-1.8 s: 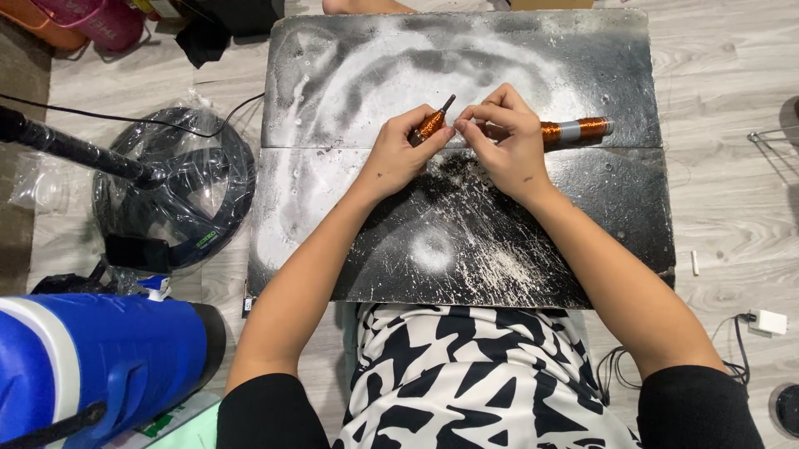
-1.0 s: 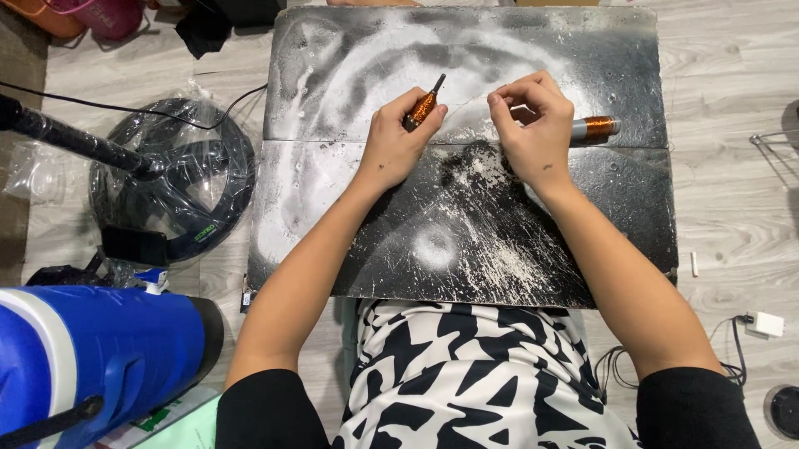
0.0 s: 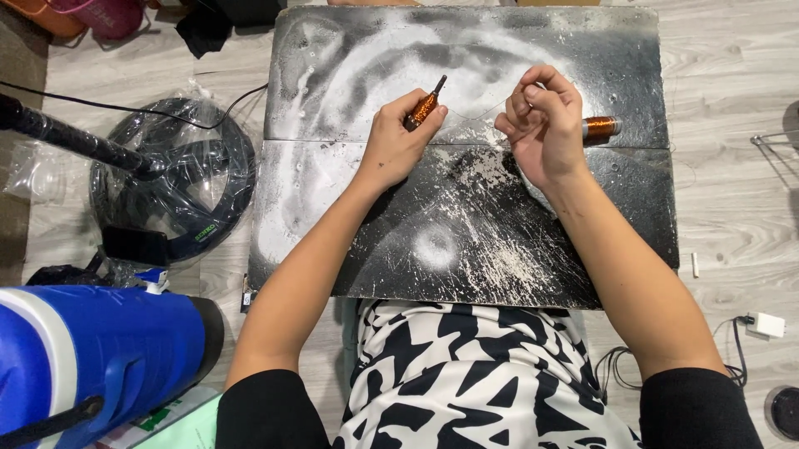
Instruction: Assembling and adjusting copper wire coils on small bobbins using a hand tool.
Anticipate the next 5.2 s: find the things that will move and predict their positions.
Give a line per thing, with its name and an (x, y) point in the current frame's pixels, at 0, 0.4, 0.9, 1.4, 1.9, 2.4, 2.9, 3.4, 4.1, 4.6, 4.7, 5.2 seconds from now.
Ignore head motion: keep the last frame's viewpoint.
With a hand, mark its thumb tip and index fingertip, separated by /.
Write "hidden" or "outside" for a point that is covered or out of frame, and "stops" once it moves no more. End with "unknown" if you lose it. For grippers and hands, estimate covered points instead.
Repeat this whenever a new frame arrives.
small copper-wound bobbin with metal shaft: (424, 107) (415, 102) (398, 91) (400, 91) (339, 56) (305, 41) (417, 145) (414, 174) (423, 140) (426, 148) (428, 152) (422, 145)
left hand: (444, 111)/(435, 127) (437, 104)/(430, 118) (416, 86)/(415, 107) (413, 81)/(415, 106) (356, 55)/(358, 74) (327, 38)/(333, 53) (435, 152)/(422, 164) (423, 187)/(414, 184) (423, 166)/(401, 167) (427, 173)/(402, 174) (428, 173)/(406, 176) (423, 178)/(400, 174)
right hand: (526, 92)/(526, 86) (491, 124)/(503, 132) (469, 119)/(478, 59) (505, 88)/(496, 109) (474, 116)/(466, 130) (489, 114)/(483, 124) (443, 162)/(431, 144) (433, 163)/(427, 165) (447, 182)/(442, 184) (447, 184)/(439, 184) (448, 170)/(438, 173) (442, 176)/(435, 177)

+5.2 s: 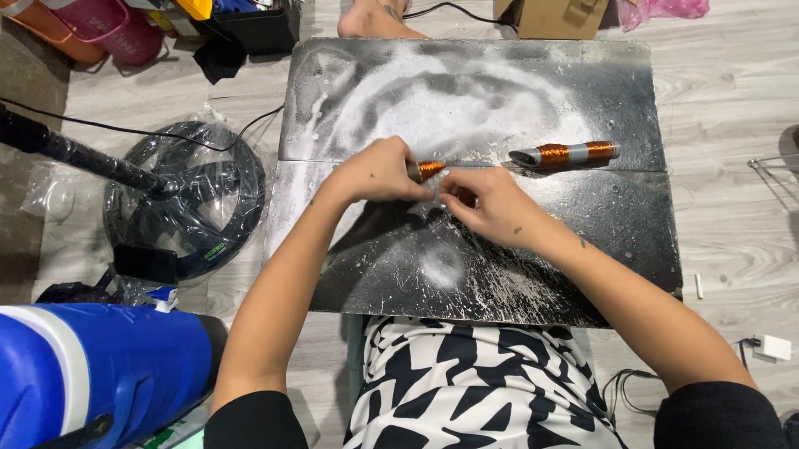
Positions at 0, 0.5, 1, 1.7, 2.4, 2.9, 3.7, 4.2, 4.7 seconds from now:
small copper-wound bobbin with metal shaft: (428, 168) (441, 209) (434, 141) (423, 123) (442, 140) (442, 138) (465, 182) (445, 149) (444, 143)
left hand: (429, 199)/(407, 195) (437, 239)/(421, 224) (452, 141)/(441, 163) (432, 127)/(431, 146) (451, 145)/(450, 160) (453, 143)/(450, 155) (467, 186)/(468, 157) (464, 159)/(461, 147) (459, 147)/(461, 154)
right hand: (448, 198)/(441, 198) (458, 167)/(455, 167) (465, 158)/(461, 156) (480, 150)/(474, 147) (460, 161)/(462, 155) (467, 162)/(466, 136) (483, 170)/(462, 136) (486, 167)/(499, 129) (475, 157)/(484, 145)

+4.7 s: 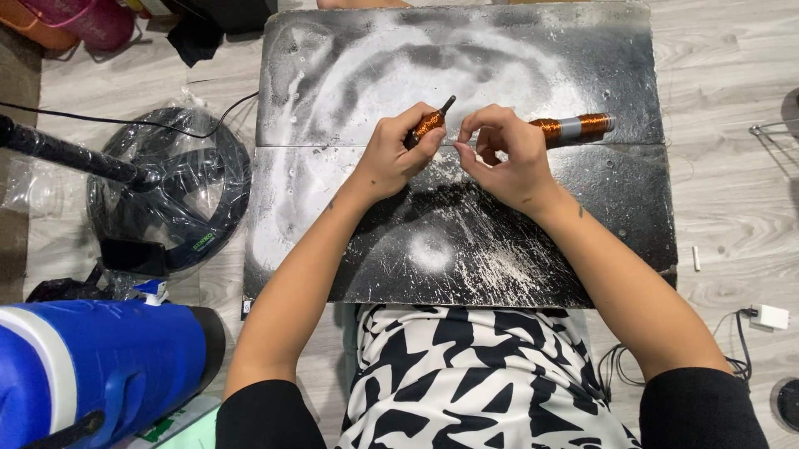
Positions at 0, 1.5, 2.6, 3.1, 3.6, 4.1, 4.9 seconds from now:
left hand: (443, 129)/(446, 136) (441, 130)/(439, 117) (448, 135)/(444, 131) (448, 135)/(444, 131) (451, 140)/(450, 144) (444, 134)/(443, 127) (444, 141)/(446, 132)
right hand: (461, 139)/(470, 126) (470, 157)/(481, 106) (466, 144)/(474, 115) (470, 139)/(477, 118) (463, 145)/(466, 123) (467, 137)/(469, 120) (457, 141)/(452, 138)

